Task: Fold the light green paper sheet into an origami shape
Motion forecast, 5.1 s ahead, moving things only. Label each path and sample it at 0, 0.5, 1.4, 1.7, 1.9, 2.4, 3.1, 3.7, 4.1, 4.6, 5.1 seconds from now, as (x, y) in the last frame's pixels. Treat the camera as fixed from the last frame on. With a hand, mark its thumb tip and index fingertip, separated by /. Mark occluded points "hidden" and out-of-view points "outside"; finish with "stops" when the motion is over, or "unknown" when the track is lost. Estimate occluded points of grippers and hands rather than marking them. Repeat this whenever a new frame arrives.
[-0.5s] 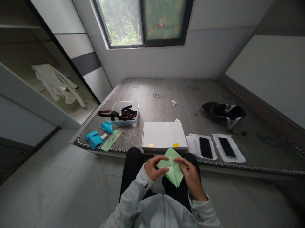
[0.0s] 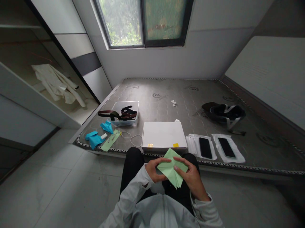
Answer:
light green paper sheet: (173, 167) (173, 167) (174, 162) (173, 164) (169, 167) (169, 164) (171, 170) (172, 168) (171, 165) (167, 163) (166, 162)
left hand: (169, 178)/(170, 162) (170, 177)/(170, 162) (164, 158)/(167, 158) (164, 157)/(164, 157) (162, 157)/(163, 158) (162, 156)/(165, 160) (161, 171)/(167, 167) (167, 162)/(162, 158) (168, 161)/(169, 162) (167, 159)/(167, 155) (165, 159)/(166, 154)
right hand: (174, 166)/(173, 158) (175, 166)/(174, 157) (173, 163)/(170, 156) (176, 162)/(174, 155) (179, 169)/(178, 154) (175, 162)/(175, 164) (175, 163)/(171, 161) (172, 166)/(171, 163) (175, 159)/(176, 154) (167, 166)/(166, 155) (167, 166)/(169, 151)

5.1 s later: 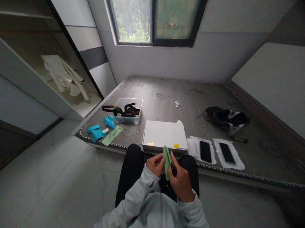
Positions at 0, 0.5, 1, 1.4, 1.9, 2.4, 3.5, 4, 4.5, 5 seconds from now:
light green paper sheet: (167, 162) (169, 166) (168, 166) (169, 166) (168, 165) (168, 167) (173, 164) (171, 160) (169, 164) (166, 162)
left hand: (166, 159)/(167, 154) (166, 161)/(165, 153) (164, 166)/(169, 156) (165, 163)/(167, 161) (163, 166)/(168, 159) (166, 157)/(165, 154) (166, 165)/(169, 162) (164, 158)/(164, 161) (169, 161)/(167, 159) (168, 161)/(167, 161)
right hand: (168, 166)/(170, 151) (172, 162)/(170, 156) (173, 169)/(168, 156) (176, 170)/(171, 161) (172, 172)/(169, 160) (173, 163)/(173, 158) (176, 163)/(173, 154) (176, 170)/(170, 160) (172, 162)/(168, 159) (171, 163)/(173, 155)

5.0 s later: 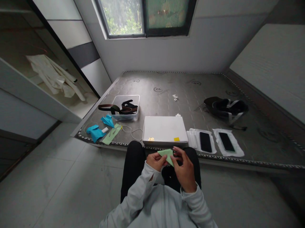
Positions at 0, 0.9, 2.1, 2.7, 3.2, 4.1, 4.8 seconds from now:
left hand: (169, 155)/(168, 154) (168, 154)/(167, 151) (164, 157)/(166, 151) (163, 157)/(168, 155) (168, 154)/(166, 154) (158, 150)/(156, 151) (163, 155)/(163, 155)
right hand: (172, 156)/(173, 148) (167, 160)/(168, 149) (172, 158)/(168, 152) (173, 159)/(169, 156) (172, 156)/(171, 154) (177, 154)/(176, 151) (170, 155)/(169, 153)

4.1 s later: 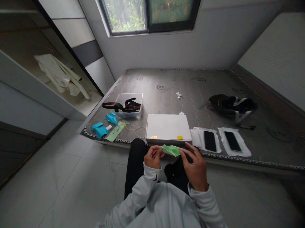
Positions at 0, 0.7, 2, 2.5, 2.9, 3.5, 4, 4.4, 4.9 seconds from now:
light green paper sheet: (172, 151) (176, 156) (171, 153) (171, 153) (171, 154) (172, 155) (172, 155) (173, 154) (174, 152)
left hand: (162, 148)/(160, 149) (167, 153)/(167, 153) (167, 149)/(163, 150) (172, 154)/(168, 152) (172, 153)/(169, 152) (174, 155)/(171, 160) (173, 154)/(171, 158) (171, 152)/(169, 153) (164, 147)/(164, 149)
right hand: (182, 152)/(180, 149) (174, 153)/(173, 151) (178, 154)/(178, 149) (177, 154)/(180, 150) (173, 156)/(175, 153) (177, 154)/(176, 152) (176, 154)/(176, 152) (178, 153)/(177, 154) (182, 152)/(182, 152)

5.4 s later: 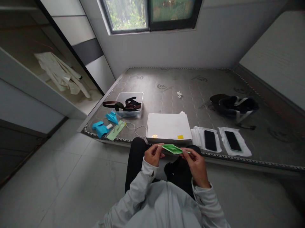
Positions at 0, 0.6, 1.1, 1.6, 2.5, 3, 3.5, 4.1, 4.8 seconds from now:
light green paper sheet: (173, 149) (173, 151) (179, 142) (183, 121) (181, 122) (182, 123) (170, 123) (165, 138) (174, 158)
left hand: (161, 145)/(163, 144) (162, 147)/(164, 145) (161, 148)/(161, 145) (160, 155)/(161, 154) (158, 159)/(159, 156) unknown
right hand: (183, 151)/(180, 149) (181, 152)/(179, 149) (184, 142)/(184, 141) (188, 123)/(186, 124) (187, 120)/(188, 121) (185, 119)/(186, 121) (174, 124)/(174, 125) (174, 145)/(175, 145) (186, 169)/(180, 169)

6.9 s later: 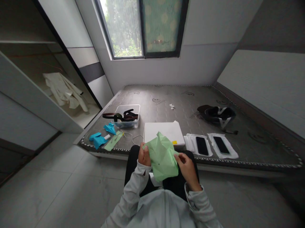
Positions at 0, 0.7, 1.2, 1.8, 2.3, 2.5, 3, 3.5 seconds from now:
light green paper sheet: (163, 157) (179, 160) (179, 156) (173, 161) (172, 163) (165, 156) (161, 171) (172, 153)
left hand: (145, 144)/(147, 149) (153, 151)/(162, 161) (164, 152)/(164, 153) (158, 154)/(158, 155) (152, 152)/(150, 156) (150, 150)/(150, 153) (159, 158)/(155, 163) (156, 150)/(162, 153)
right hand: (175, 155)/(175, 157) (197, 139)/(194, 136) (200, 140)/(195, 138) (185, 155)/(182, 156) (195, 153)/(190, 150) (202, 153)/(184, 147) (168, 169)/(166, 158) (177, 151)/(175, 147)

